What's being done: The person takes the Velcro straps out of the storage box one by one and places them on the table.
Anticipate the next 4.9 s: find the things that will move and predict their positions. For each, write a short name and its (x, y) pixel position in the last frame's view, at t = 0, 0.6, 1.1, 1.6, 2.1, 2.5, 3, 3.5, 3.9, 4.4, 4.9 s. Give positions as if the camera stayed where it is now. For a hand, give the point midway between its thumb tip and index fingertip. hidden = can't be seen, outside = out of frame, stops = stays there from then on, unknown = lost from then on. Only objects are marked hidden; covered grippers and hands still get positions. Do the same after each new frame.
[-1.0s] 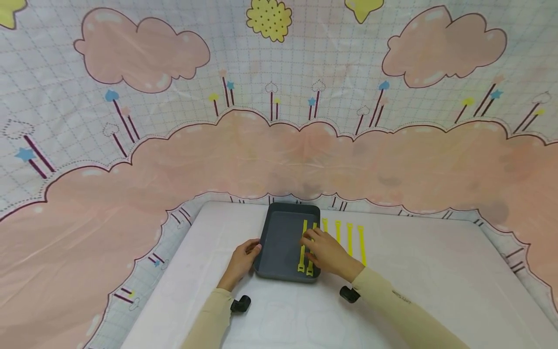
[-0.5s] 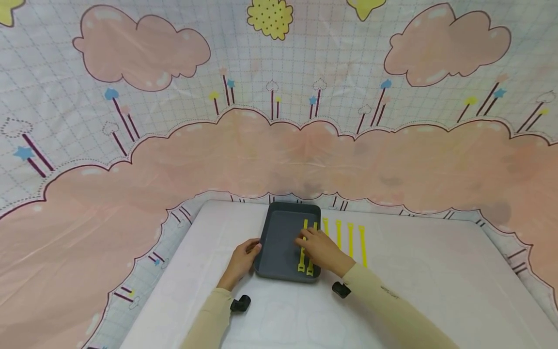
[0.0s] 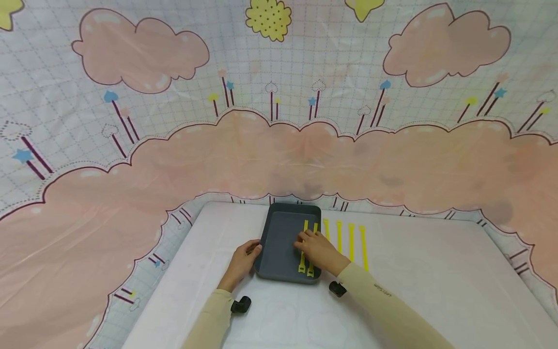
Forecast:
yellow Velcro strap: (303, 246) (301, 248) (300, 248) (299, 247) (296, 246) (294, 243) (298, 239) (301, 239) (306, 239) (315, 236) (323, 235)
right hand: (293, 250) (292, 248) (291, 249) (289, 249) (286, 247) (286, 243) (290, 241) (294, 240) (296, 238) (305, 235) (313, 232)

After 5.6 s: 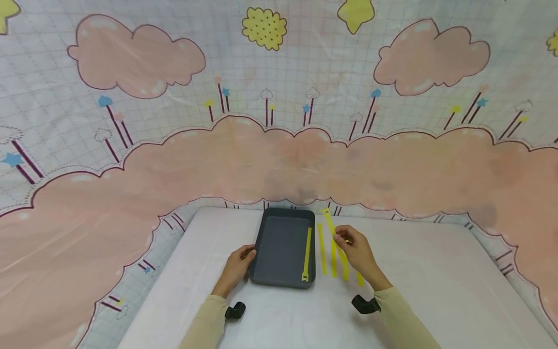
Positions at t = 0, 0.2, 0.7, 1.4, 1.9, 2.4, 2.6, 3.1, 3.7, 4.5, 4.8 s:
yellow Velcro strap: (336, 239) (341, 239) (356, 240) (367, 248) (371, 250) (370, 251) (368, 253) (368, 252) (370, 252) (370, 257) (370, 257)
right hand: (327, 234) (333, 235) (349, 236) (361, 239) (366, 240) (364, 243) (363, 244) (361, 243) (365, 245) stops

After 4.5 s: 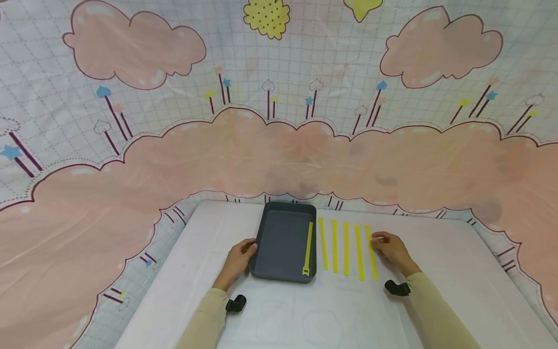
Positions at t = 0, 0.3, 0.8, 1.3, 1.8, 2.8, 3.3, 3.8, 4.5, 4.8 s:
right hand: (365, 239) (367, 236) (367, 231) (364, 230) (354, 231) (330, 238) (317, 243) (302, 250) (295, 256) (295, 255)

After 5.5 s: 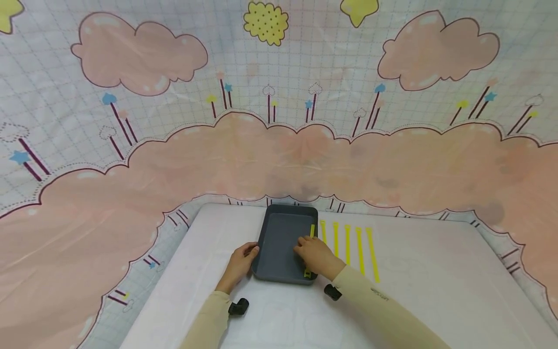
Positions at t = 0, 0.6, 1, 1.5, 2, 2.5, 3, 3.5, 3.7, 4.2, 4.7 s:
yellow Velcro strap: (310, 251) (309, 250) (309, 250) (303, 250) (303, 250) (300, 249) (298, 245) (295, 242) (296, 240) (301, 239) (303, 245)
right hand: (295, 256) (296, 253) (295, 253) (292, 247) (292, 248) (290, 247) (289, 243) (288, 241) (289, 241) (291, 237) (292, 244)

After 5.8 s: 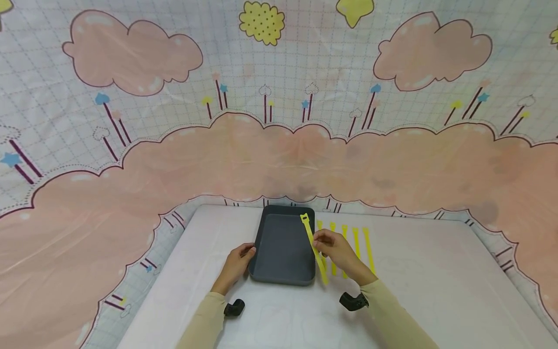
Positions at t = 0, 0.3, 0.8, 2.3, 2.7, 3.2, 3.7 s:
yellow Velcro strap: (315, 248) (324, 249) (337, 249) (383, 252) (385, 250) (383, 252) hidden
right hand: (307, 243) (315, 242) (329, 240) (374, 241) (377, 240) (375, 245) unknown

